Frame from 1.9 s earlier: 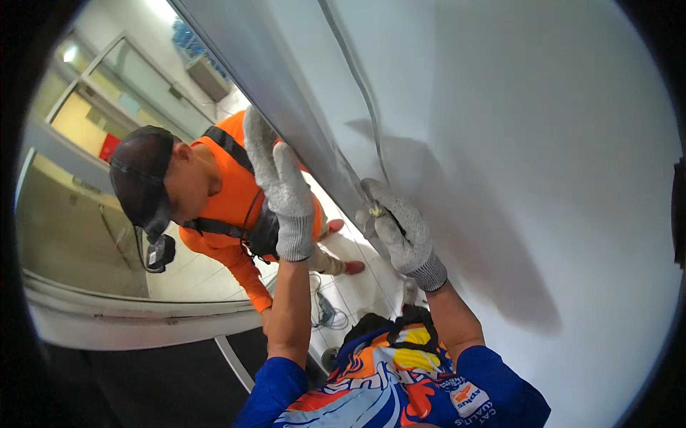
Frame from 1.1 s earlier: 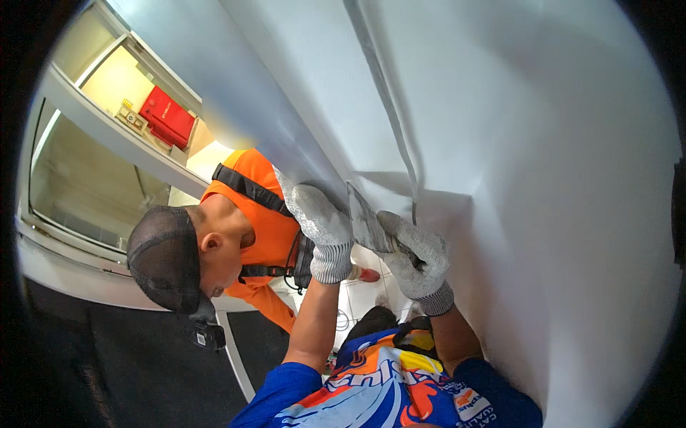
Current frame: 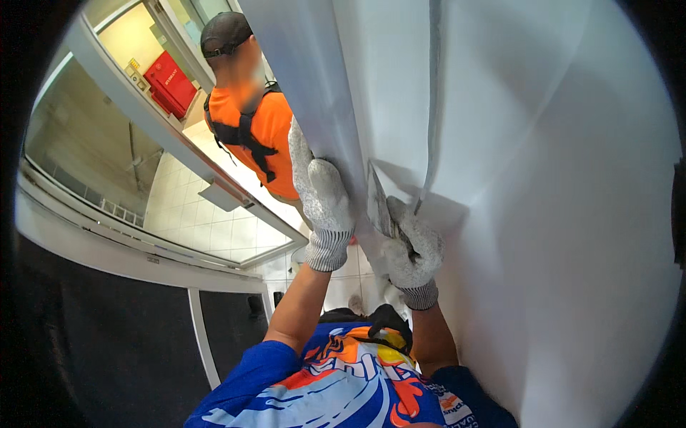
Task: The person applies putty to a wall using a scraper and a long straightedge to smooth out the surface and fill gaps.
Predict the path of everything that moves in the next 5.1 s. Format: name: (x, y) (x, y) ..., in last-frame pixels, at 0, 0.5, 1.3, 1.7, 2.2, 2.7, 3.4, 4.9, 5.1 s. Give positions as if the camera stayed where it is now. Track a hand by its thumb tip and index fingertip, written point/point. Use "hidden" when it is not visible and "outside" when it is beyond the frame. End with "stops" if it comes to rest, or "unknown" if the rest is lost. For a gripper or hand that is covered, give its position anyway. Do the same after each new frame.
metal putty scraper: (387, 217) (390, 215) (392, 221) (394, 220) (393, 220) (395, 205) (400, 203) (383, 227) (377, 216)
left hand: (311, 175)/(288, 150) (335, 178)/(303, 141) (327, 171)/(304, 119) (318, 159)/(303, 132) (339, 170)/(306, 129) (330, 164)/(309, 119) (343, 155)/(298, 144) (312, 179)/(290, 154) (313, 179)/(293, 161)
right hand: (382, 239)/(394, 206) (382, 231)/(397, 196) (385, 238)/(398, 208) (387, 232)/(400, 205) (392, 242)/(401, 211) (387, 225)/(402, 194) (395, 221)/(406, 188) (385, 238)/(393, 200) (380, 242)/(391, 201)

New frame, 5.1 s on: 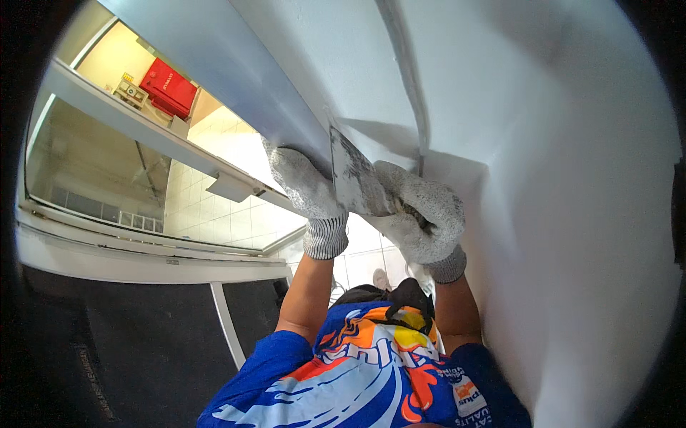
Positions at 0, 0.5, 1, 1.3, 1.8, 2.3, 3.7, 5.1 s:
metal putty scraper: (372, 192) (370, 183) (378, 200) (379, 196) (370, 179) (379, 196) (373, 172) (362, 161)
left hand: (303, 158)/(282, 142) (336, 161)/(286, 151) (309, 151)/(274, 130) (302, 155)/(283, 129) (298, 156)/(280, 131) (296, 154)/(280, 117) (293, 160)/(283, 133) (303, 160)/(281, 122)
right hand: (380, 221)/(385, 173) (376, 213)/(386, 165) (380, 210)/(388, 164) (382, 217)/(392, 170) (372, 206)/(384, 168) (375, 216)/(389, 177) (367, 200)/(380, 154) (364, 198)/(378, 152)

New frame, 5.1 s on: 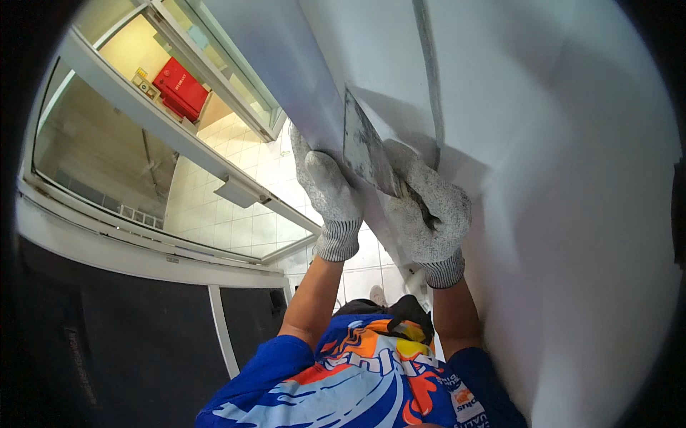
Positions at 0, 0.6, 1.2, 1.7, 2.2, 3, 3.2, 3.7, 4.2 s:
metal putty scraper: (381, 169) (382, 167) (393, 183) (390, 199) (382, 183) (385, 194) (382, 198) (377, 185) (380, 184)
left hand: (325, 164)/(303, 127) (328, 154)/(302, 124) (326, 156)/(308, 122) (314, 158)/(306, 122) (325, 171)/(303, 148) (335, 167)/(299, 156) (326, 174)/(303, 163) (334, 159)/(305, 144) (317, 161)/(300, 139)
right hand: (380, 204)/(397, 162) (384, 202)/(401, 160) (388, 208)/(405, 171) (385, 217)/(400, 173) (389, 212)/(403, 166) (386, 216)/(402, 167) (384, 223)/(399, 175) (382, 210)/(399, 166) (382, 205)/(398, 162)

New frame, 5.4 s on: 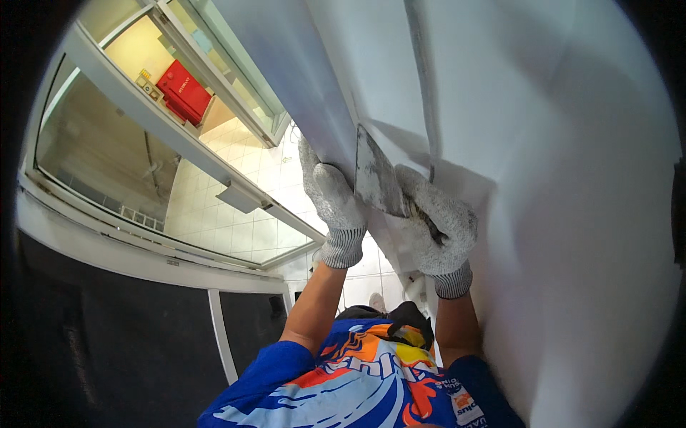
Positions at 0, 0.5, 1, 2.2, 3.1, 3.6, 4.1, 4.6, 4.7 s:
metal putty scraper: (390, 192) (385, 176) (393, 181) (394, 187) (387, 182) (380, 167) (386, 183) (376, 164) (379, 174)
left hand: (337, 171)/(311, 146) (333, 170)/(312, 142) (329, 175)/(306, 154) (335, 168)/(314, 130) (327, 167)/(308, 132) (321, 171)/(293, 155) (307, 166)/(306, 140) (330, 166)/(309, 127) (330, 165)/(308, 126)
right hand: (388, 214)/(406, 167) (389, 209)/(408, 163) (392, 211)/(410, 162) (394, 206)/(408, 164) (385, 209)/(401, 163) (381, 201)/(395, 154) (382, 203)/(397, 156) (379, 202)/(396, 155) (382, 206)/(397, 162)

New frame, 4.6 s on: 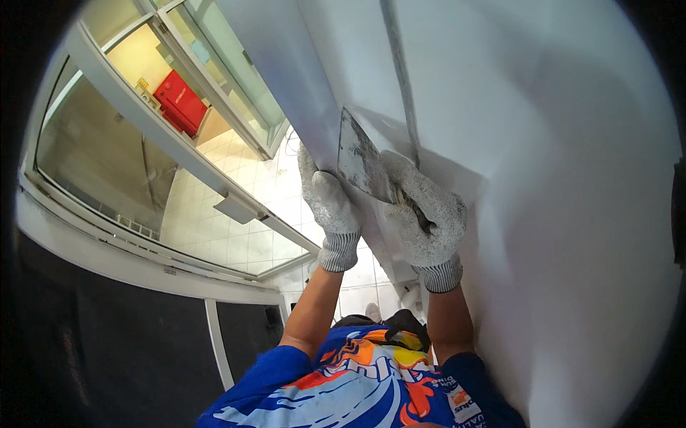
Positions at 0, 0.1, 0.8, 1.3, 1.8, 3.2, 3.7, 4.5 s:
metal putty scraper: (376, 178) (379, 187) (387, 207) (378, 199) (388, 203) (383, 192) (404, 176) (410, 176)
left hand: (331, 179)/(310, 141) (332, 178)/(309, 140) (327, 181)/(311, 147) (324, 188)/(308, 158) (321, 186)/(305, 153) (337, 184)/(309, 146) (328, 180)/(311, 144) (321, 182)/(311, 153)
right hand: (379, 214)/(395, 168) (381, 218)/(396, 175) (387, 227)/(403, 185) (382, 226)/(395, 181) (387, 229)/(399, 186) (382, 220)/(398, 180) (395, 214)/(409, 180) (402, 222)/(403, 197)

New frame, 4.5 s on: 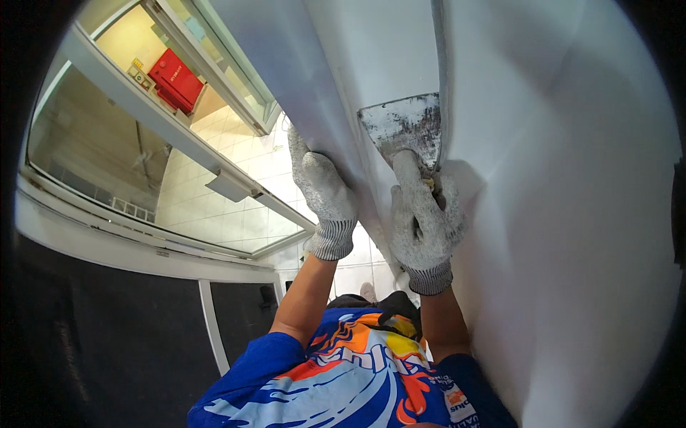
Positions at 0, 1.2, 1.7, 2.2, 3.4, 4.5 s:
metal putty scraper: (411, 152) (402, 186) (380, 208) (362, 198) (365, 197) (392, 188)
left hand: (312, 158)/(303, 127) (312, 161)/(297, 126) (316, 162)/(293, 131) (324, 160)/(291, 138) (309, 165)/(296, 133) (316, 161)/(292, 126)
right hand: (400, 202)/(402, 175) (394, 214)/(407, 184) (389, 232)/(389, 197) (367, 223)/(374, 186) (368, 227)/(376, 196) (387, 220)/(395, 189)

